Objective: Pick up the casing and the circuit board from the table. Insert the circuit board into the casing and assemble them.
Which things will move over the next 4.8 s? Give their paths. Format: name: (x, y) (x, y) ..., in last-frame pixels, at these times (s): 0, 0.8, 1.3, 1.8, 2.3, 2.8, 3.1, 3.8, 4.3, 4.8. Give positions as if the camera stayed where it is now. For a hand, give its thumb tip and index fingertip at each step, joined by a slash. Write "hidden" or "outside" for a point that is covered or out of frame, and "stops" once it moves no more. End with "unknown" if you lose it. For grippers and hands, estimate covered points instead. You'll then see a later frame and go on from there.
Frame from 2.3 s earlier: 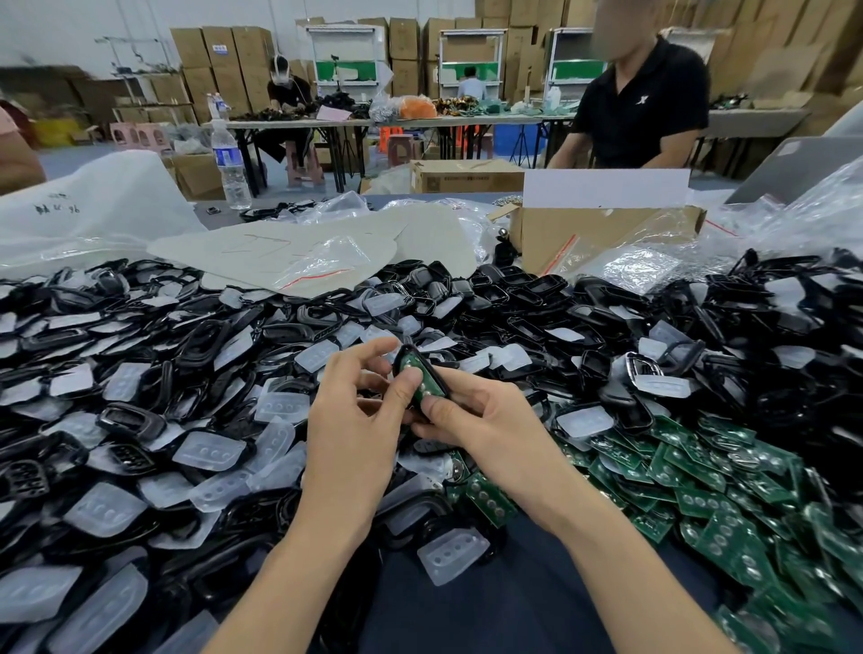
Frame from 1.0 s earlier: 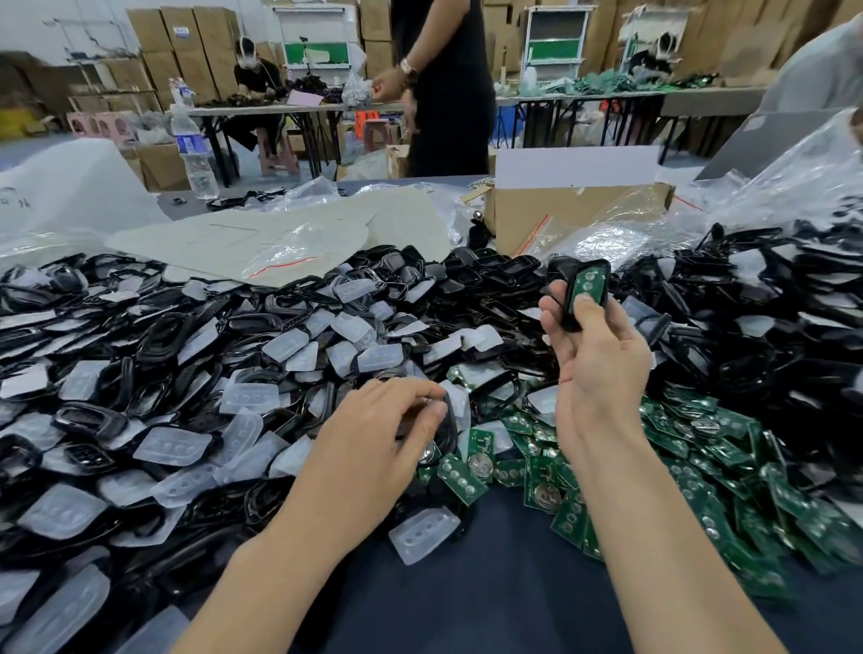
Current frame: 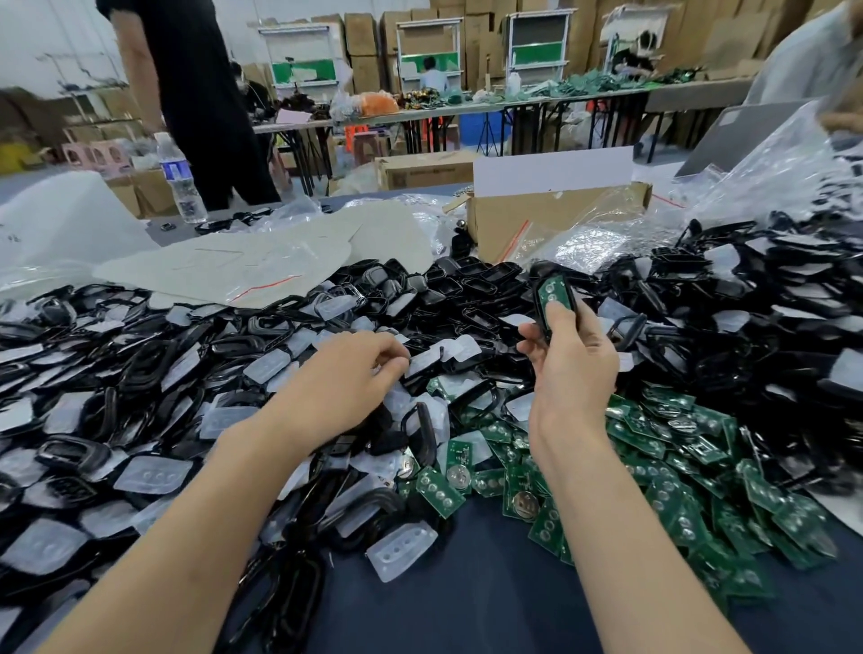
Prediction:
black casing half with green circuit board: (556, 301) (274, 307) (148, 362) (32, 370) (47, 378) (28, 378) (57, 375) (78, 368) (315, 430) (403, 430)
black casing half with translucent button pad: hidden hidden hidden hidden hidden hidden outside outside (274, 372) (368, 377)
left hand: (402, 355)/(409, 359) (65, 385)/(78, 404) outside outside outside outside outside outside (271, 366)/(275, 370) (344, 372)/(377, 362)
right hand: (549, 303)/(552, 287) (260, 311)/(266, 305) (147, 344)/(140, 343) (44, 352)/(35, 327) (51, 358)/(41, 338) (37, 354)/(10, 337) (58, 346)/(41, 331) (70, 340)/(36, 328) (284, 359)/(266, 374) (381, 368)/(361, 376)

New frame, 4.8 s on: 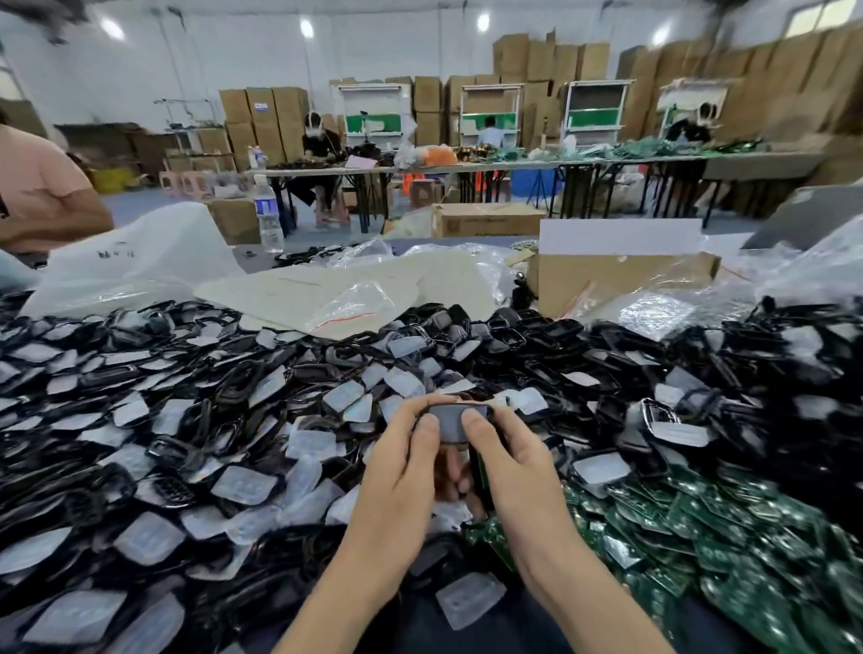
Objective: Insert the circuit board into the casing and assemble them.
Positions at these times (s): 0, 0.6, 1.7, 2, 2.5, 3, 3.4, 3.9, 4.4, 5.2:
black casing half with green circuit board: (481, 476) (470, 479) (482, 487) (482, 489) (484, 488) (480, 480) (480, 483) (470, 483) (475, 454) (476, 437)
black casing half with translucent button pad: (454, 421) (449, 426) (452, 427) (449, 428) (454, 430) (440, 422) (440, 422) (417, 417) (377, 415) (424, 415)
left hand: (434, 413)/(469, 408) (431, 413)/(459, 402) (419, 419)/(455, 404) (437, 431)/(455, 409) (428, 431)/(460, 412) (434, 425)/(443, 412) (431, 423)/(438, 411) (427, 408)/(442, 416) (383, 403)/(384, 408) (429, 421)/(415, 371)
right hand: (464, 413)/(447, 419) (454, 418)/(436, 423) (461, 417)/(447, 419) (460, 417)/(447, 424) (465, 418)/(451, 421) (459, 415)/(458, 400) (459, 423)/(453, 411) (446, 423)/(433, 420) (460, 443)/(438, 426) (454, 429)/(438, 413)

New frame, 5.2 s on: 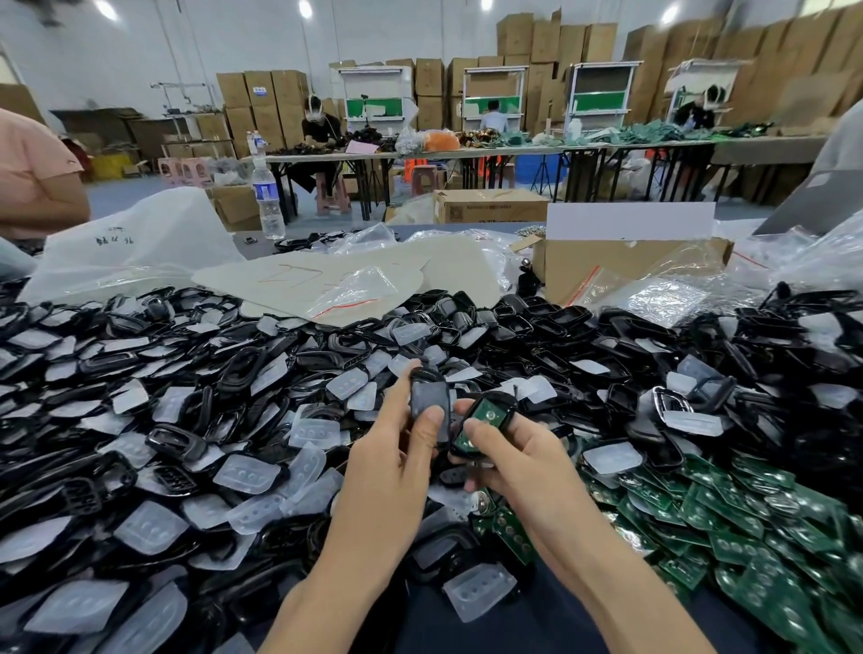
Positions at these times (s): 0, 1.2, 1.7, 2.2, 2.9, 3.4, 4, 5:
black casing half with green circuit board: (484, 426) (462, 425) (467, 416) (485, 411) (487, 409) (490, 403) (485, 405) (487, 414)
black casing half with translucent button pad: (430, 403) (437, 414) (458, 412) (480, 405) (483, 403) (487, 396) (483, 398) (485, 408)
left hand: (435, 410)/(420, 359) (440, 434)/(434, 375) (450, 450)/(466, 375) (473, 440)/(473, 409) (470, 428)/(464, 426) (450, 398)/(472, 420) (461, 407)/(482, 433) (465, 421)/(462, 426)
right hand: (461, 418)/(445, 402) (457, 433)/(430, 429) (450, 430)/(434, 423) (488, 392)/(446, 405) (484, 396)/(448, 416) (492, 387)/(453, 394) (480, 400)/(443, 397) (494, 400)/(487, 384)

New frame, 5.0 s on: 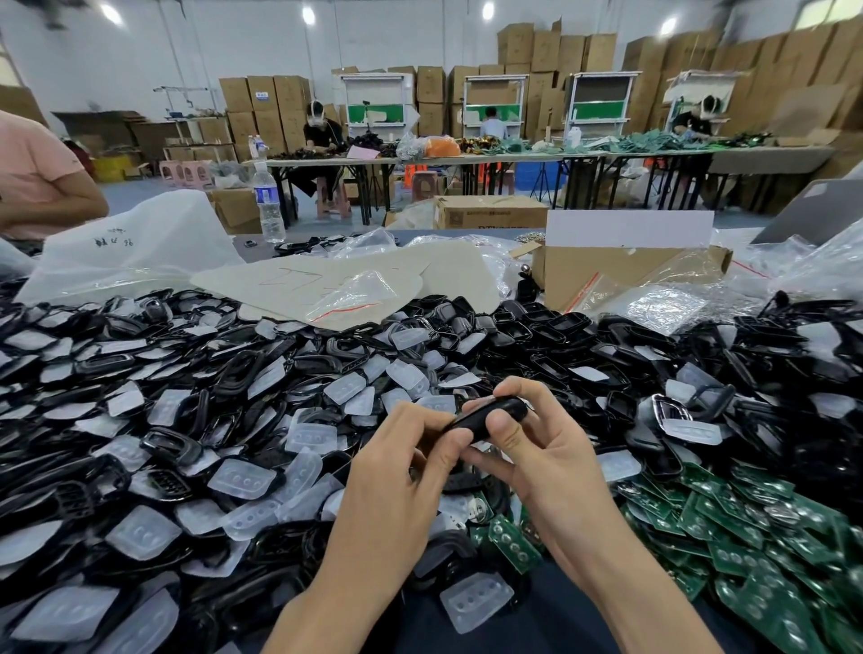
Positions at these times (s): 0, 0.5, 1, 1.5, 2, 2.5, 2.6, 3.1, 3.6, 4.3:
black casing half with green circuit board: (487, 421) (486, 421) (459, 418) (455, 422) (454, 425) (454, 426) (452, 426) (438, 426) stops
black casing half with translucent button pad: (484, 414) (483, 414) (457, 411) (453, 416) (452, 419) (452, 420) (451, 420) (433, 426) (446, 417) (442, 421)
left hand: (464, 428)/(461, 432) (463, 429)/(461, 429) (441, 421)/(454, 404) (460, 433)/(455, 407) (434, 439)/(443, 417) (459, 429)/(455, 417) (452, 433)/(452, 419) (426, 397)/(432, 396) (456, 422)/(472, 398) (427, 446)/(446, 395)
right hand: (493, 407)/(486, 390) (493, 409)/(483, 397) (498, 397)/(442, 390) (484, 411)/(437, 391) (480, 415)/(439, 390) (468, 411)/(440, 394) (471, 413)/(438, 397) (461, 414)/(433, 392) (471, 419)/(459, 397) (446, 419)/(441, 387)

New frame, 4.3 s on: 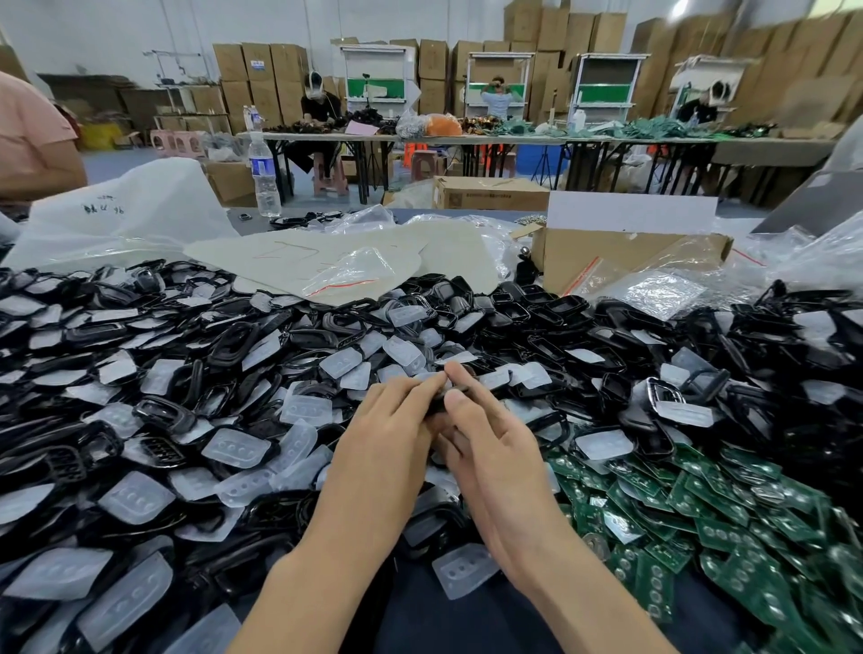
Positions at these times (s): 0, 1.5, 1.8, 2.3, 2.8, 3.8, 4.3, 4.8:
black casing half with green circuit board: (440, 398) (449, 400) (455, 400) (442, 412) stops
black casing half with translucent button pad: (438, 395) (448, 396) (454, 397) (439, 412) (440, 416) (446, 423) (438, 421) (438, 416)
left hand: (423, 420)/(443, 370) (426, 418)/(441, 385) (433, 420)/(437, 383) (438, 432)/(445, 419) (427, 433)/(435, 431) (433, 426)/(436, 424) (433, 418)/(453, 408) (429, 409)/(449, 391)
right hand: (443, 393)/(439, 362) (459, 388)/(441, 374) (464, 389)/(442, 372) (454, 431)/(450, 409) (455, 424)/(456, 418) (460, 416)/(460, 415) (456, 415)/(453, 404) (450, 413)/(450, 385)

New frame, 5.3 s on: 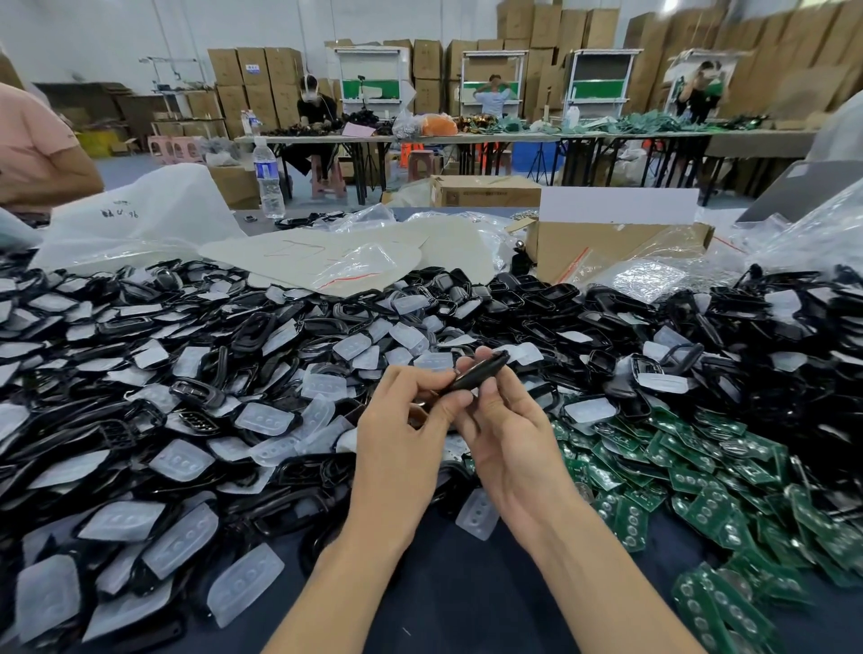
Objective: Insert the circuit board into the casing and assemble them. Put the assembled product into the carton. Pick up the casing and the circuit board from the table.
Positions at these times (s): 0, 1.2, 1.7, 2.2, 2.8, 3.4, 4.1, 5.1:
black casing half with green circuit board: (473, 375) (454, 380) (458, 379) (518, 377) hidden hidden hidden hidden
black casing half with translucent button pad: (471, 371) (453, 376) (456, 377) (517, 374) hidden hidden hidden hidden
left hand: (462, 391)/(460, 382) (462, 389)/(452, 374) (417, 394)/(435, 382) (486, 390)/(499, 383) unknown
right hand: (476, 380)/(464, 357) (472, 371)/(445, 364) (457, 379)/(447, 366) (511, 376)/(498, 379) unknown

